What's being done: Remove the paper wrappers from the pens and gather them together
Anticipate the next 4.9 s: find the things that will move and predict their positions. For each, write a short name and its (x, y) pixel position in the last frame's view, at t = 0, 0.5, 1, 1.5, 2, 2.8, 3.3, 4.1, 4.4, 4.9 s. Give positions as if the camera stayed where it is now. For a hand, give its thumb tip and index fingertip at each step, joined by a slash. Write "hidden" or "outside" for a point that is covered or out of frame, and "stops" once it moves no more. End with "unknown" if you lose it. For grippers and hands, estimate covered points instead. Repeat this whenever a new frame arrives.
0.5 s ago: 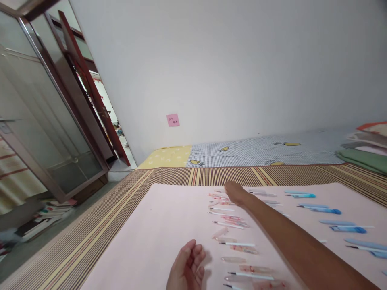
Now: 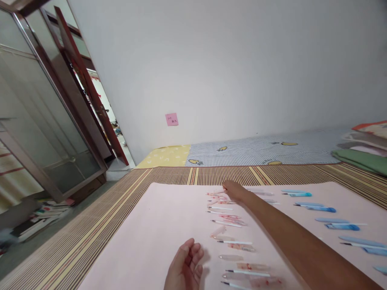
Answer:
translucent pen grip section: (220, 192) (222, 192) (224, 193) (196, 222) (188, 239) (189, 238) (186, 235) (189, 231) (190, 231) (193, 233)
white pen refill: (223, 189) (225, 189) (226, 188) (203, 212) (209, 185) (216, 187) (216, 200) (208, 223) (207, 227) (205, 216)
left hand: (190, 244)/(190, 241) (190, 244)/(191, 241) (190, 244)/(191, 241) (187, 243)/(188, 238) (181, 244)/(180, 238) (182, 245)/(180, 237) (183, 243)/(180, 233) (184, 241)/(180, 233) (185, 241)/(181, 234) (191, 241)/(190, 230)

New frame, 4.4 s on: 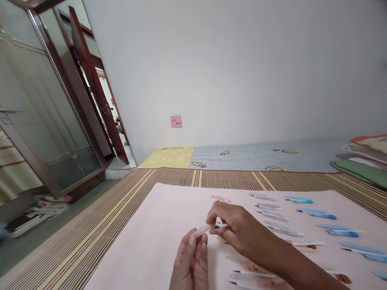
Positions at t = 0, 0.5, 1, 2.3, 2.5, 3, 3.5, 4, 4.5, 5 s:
translucent pen grip section: (201, 230) (203, 232) (204, 232) (208, 240) (209, 237) (193, 237) (191, 240) (194, 236) (221, 243) (240, 253)
white pen refill: (221, 226) (220, 216) (223, 227) (222, 237) (220, 232) (197, 234) (194, 235) (199, 232) (231, 241) (255, 255)
pink patterned pen barrel: (220, 197) (220, 197) (220, 197) (220, 197) (220, 197) (220, 197) (223, 194) (227, 191) (291, 248) (312, 268)
left hand: (197, 239)/(193, 232) (201, 240)/(201, 229) (200, 239)/(197, 232) (209, 239)/(205, 235) (205, 242)/(204, 235) (193, 243)/(191, 234) (193, 244)/(192, 234) (195, 243)/(193, 234) (217, 246)/(214, 242) (244, 254)/(239, 250)
right hand: (219, 228)/(213, 230) (228, 227)/(217, 219) (229, 225)/(226, 236) (236, 219)/(222, 217) (246, 208)/(234, 210) (221, 189)/(222, 188) unknown

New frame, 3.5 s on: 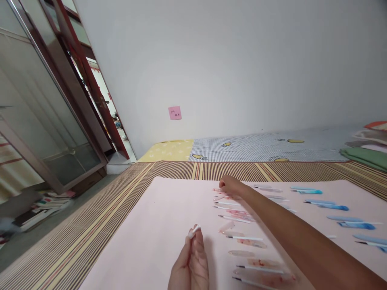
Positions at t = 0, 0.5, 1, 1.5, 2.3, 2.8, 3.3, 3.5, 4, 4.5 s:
translucent pen grip section: (190, 235) (194, 232) (223, 240) (245, 250) (250, 257) (255, 259) (277, 271) (280, 272) (289, 283) (294, 283)
white pen refill: (194, 230) (199, 227) (235, 237) (262, 253) hidden hidden hidden hidden hidden hidden
left hand: (193, 240)/(191, 229) (194, 239)/(193, 229) (219, 243)/(215, 239) (249, 251)/(243, 247) (264, 259)/(248, 253) (271, 263)/(253, 253) (280, 272)/(265, 267) (288, 278)/(265, 262) outside/(283, 274) outside/(283, 275)

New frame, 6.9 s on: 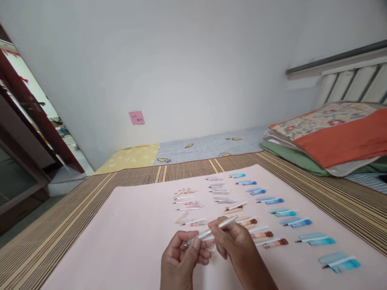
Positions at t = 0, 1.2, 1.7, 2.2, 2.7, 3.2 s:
translucent pink pen grip section: hidden (184, 192) (184, 192) (181, 191) (178, 191) (153, 229)
left hand: (202, 238)/(199, 236) (127, 237)/(125, 230) (127, 238)/(130, 230) (138, 235)/(140, 231) (150, 235)/(151, 228) (148, 237)/(148, 231)
right hand: (213, 223)/(210, 230) outside (181, 191)/(182, 188) unknown

